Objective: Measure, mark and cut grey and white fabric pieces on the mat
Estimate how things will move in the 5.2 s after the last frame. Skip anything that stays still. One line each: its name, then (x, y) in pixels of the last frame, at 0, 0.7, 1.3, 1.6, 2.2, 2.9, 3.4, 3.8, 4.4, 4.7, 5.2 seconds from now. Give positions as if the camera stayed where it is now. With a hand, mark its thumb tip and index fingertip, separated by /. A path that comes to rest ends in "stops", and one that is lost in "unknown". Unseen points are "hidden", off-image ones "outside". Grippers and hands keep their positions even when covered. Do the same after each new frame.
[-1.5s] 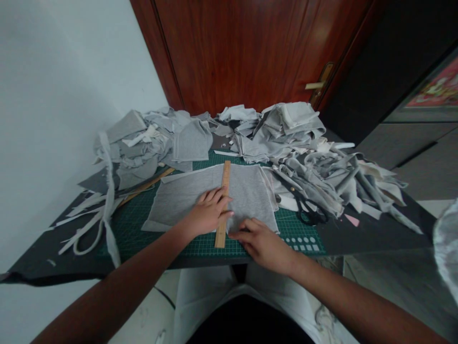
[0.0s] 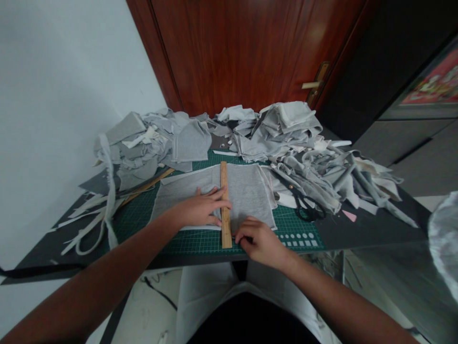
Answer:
pink tailor's chalk: (350, 216) (350, 216) (350, 216) (350, 216) (350, 216) (282, 206) (236, 200) (232, 203) stops
left hand: (216, 221)/(229, 210) (226, 198)/(229, 191) (225, 205)/(229, 187) (227, 210)/(229, 194) (229, 220)/(230, 189) stops
right hand: (244, 239)/(235, 246) (222, 260)/(220, 224) (226, 246)/(223, 223) (228, 245)/(225, 226) (280, 224)/(276, 213) (340, 212)/(342, 211) (236, 203)/(235, 199) (232, 208)/(230, 205) (234, 211)/(230, 204) (235, 209)/(231, 203) (234, 207)/(230, 202)

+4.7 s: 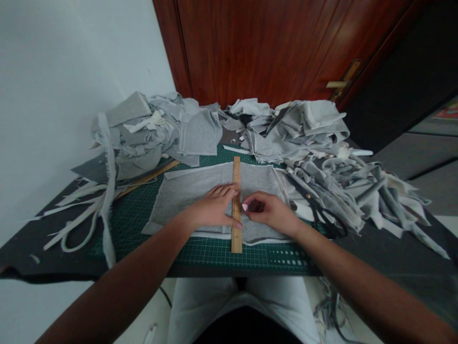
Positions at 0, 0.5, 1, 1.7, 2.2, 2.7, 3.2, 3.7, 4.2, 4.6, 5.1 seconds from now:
pink tailor's chalk: (245, 206) (243, 207) (242, 202) (242, 186) (241, 178) (240, 168) (240, 158) (241, 155) (250, 181) (244, 188) (241, 188)
right hand: (247, 215)/(242, 208) (244, 213)/(240, 207) (244, 209)/(240, 204) (243, 192)/(240, 188) (242, 184)/(239, 180) (241, 173)/(239, 169) (240, 164)/(237, 160) (241, 159)/(239, 154) (248, 184)/(246, 184) (244, 191)/(239, 191) (241, 192)/(238, 189)

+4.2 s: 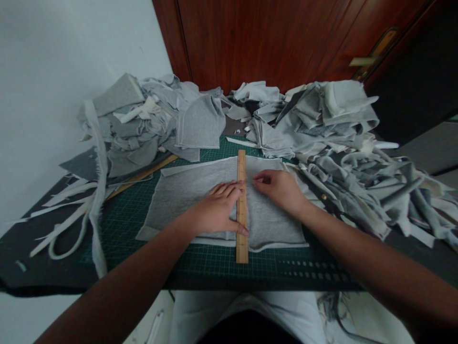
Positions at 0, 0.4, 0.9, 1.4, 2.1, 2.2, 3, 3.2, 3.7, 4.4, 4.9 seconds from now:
pink tailor's chalk: (258, 181) (250, 189) (248, 189) (248, 189) (249, 211) (250, 216) (252, 243) (252, 245) (253, 254) (254, 270) (264, 228)
right hand: (255, 183)/(252, 182) (250, 191)/(244, 190) (247, 192)/(243, 189) (248, 194)/(244, 190) (250, 217)/(244, 211) (250, 223)/(244, 218) (249, 248)/(245, 244) (251, 253)/(247, 249) (252, 264)/(246, 258) (252, 285)/(248, 275) (263, 232)/(258, 226)

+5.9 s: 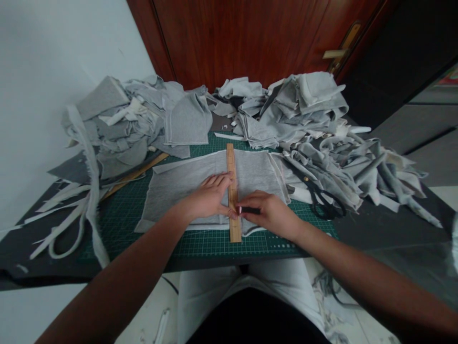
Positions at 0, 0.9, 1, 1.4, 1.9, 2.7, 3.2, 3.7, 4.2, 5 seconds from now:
wooden ruler: (233, 193) (232, 193) (233, 193) (232, 193) (232, 194) (232, 193) (231, 194) (232, 194) (232, 193) (191, 195)
grey and white fabric piece: (215, 190) (215, 190) (215, 190) (215, 190) (215, 190) (215, 190) (215, 190) (215, 190) (215, 190) (198, 188)
pink tailor's chalk: (240, 209) (237, 188) (237, 186) (236, 176) (235, 169) (234, 151) (233, 145) (234, 142) (290, 166) (381, 221)
left hand: (236, 218)/(235, 181) (237, 219)/(236, 182) (238, 219)/(235, 183) (239, 219)/(235, 181) (238, 217)/(234, 182) (238, 217)/(234, 184) (238, 217)/(234, 185) (238, 217)/(234, 186) (236, 217)/(238, 185) (197, 196)/(199, 186)
right hand: (241, 215)/(233, 208) (238, 193)/(230, 188) (237, 191)/(230, 184) (236, 180)/(230, 175) (236, 174)/(230, 169) (234, 156)/(230, 151) (234, 149)/(231, 147) (234, 147)/(231, 142) (289, 167)/(289, 157) (391, 220)/(387, 215)

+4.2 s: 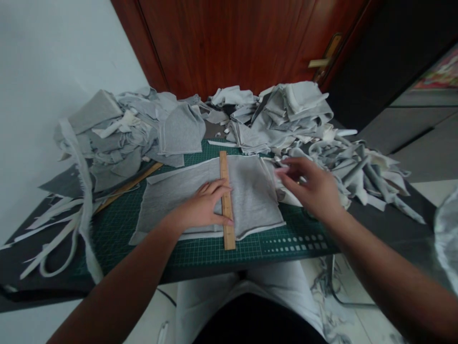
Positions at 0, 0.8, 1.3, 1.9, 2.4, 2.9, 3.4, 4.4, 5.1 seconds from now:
wooden ruler: (227, 201) (187, 204) (191, 192) (191, 192) (191, 192) (213, 220) (216, 224) (221, 221) (221, 221)
grey and white fabric piece: (210, 198) (193, 197) (197, 195) (207, 206) (218, 211) (213, 215) (210, 216) stops
pink tailor's chalk: (281, 172) (370, 220) (376, 222) stops
black tailor's scissors: (306, 209) (306, 209) (317, 194) (329, 196) (390, 246) (306, 246) (311, 245) outside outside
left hand: (232, 224)/(232, 192) (192, 205)/(194, 195) (216, 231)/(220, 216) (249, 250)/(255, 237) (276, 248)/(284, 236) (239, 258)/(245, 255) (247, 256)/(250, 252) (242, 258)/(247, 259) (240, 258)/(243, 265)
right hand: (279, 174)/(279, 164) (379, 220)/(375, 215) (302, 206)/(302, 196) (313, 209)/(315, 207) (314, 241)/(313, 248) (280, 247)/(286, 252) (278, 237)/(279, 239) outside outside

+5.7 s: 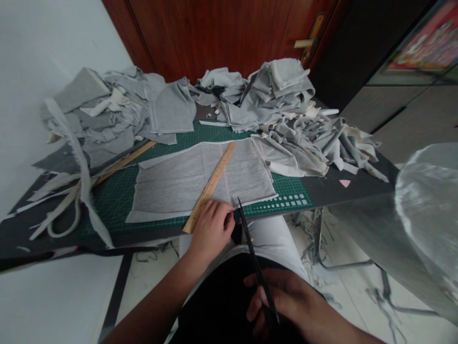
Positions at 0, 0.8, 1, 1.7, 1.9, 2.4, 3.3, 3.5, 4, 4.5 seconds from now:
wooden ruler: (211, 186) (213, 181) (209, 182) (168, 173) (169, 178) stops
black tailor's scissors: (253, 256) (252, 250) (253, 251) (254, 250) (255, 249) (253, 248) stops
left hand: (228, 214)/(232, 215) (214, 199)/(216, 191) (207, 192)/(208, 181) (201, 199)/(200, 190) (235, 216)/(241, 211) (234, 211)/(236, 212) stops
right hand: (259, 288)/(245, 290) (259, 291)/(246, 292) (261, 291)/(247, 291) (262, 283)/(247, 287) (262, 280)/(248, 287) (257, 285)/(245, 284) (252, 279)/(247, 288) (249, 280)/(249, 290) (249, 287)/(253, 293) (247, 283)/(250, 286)

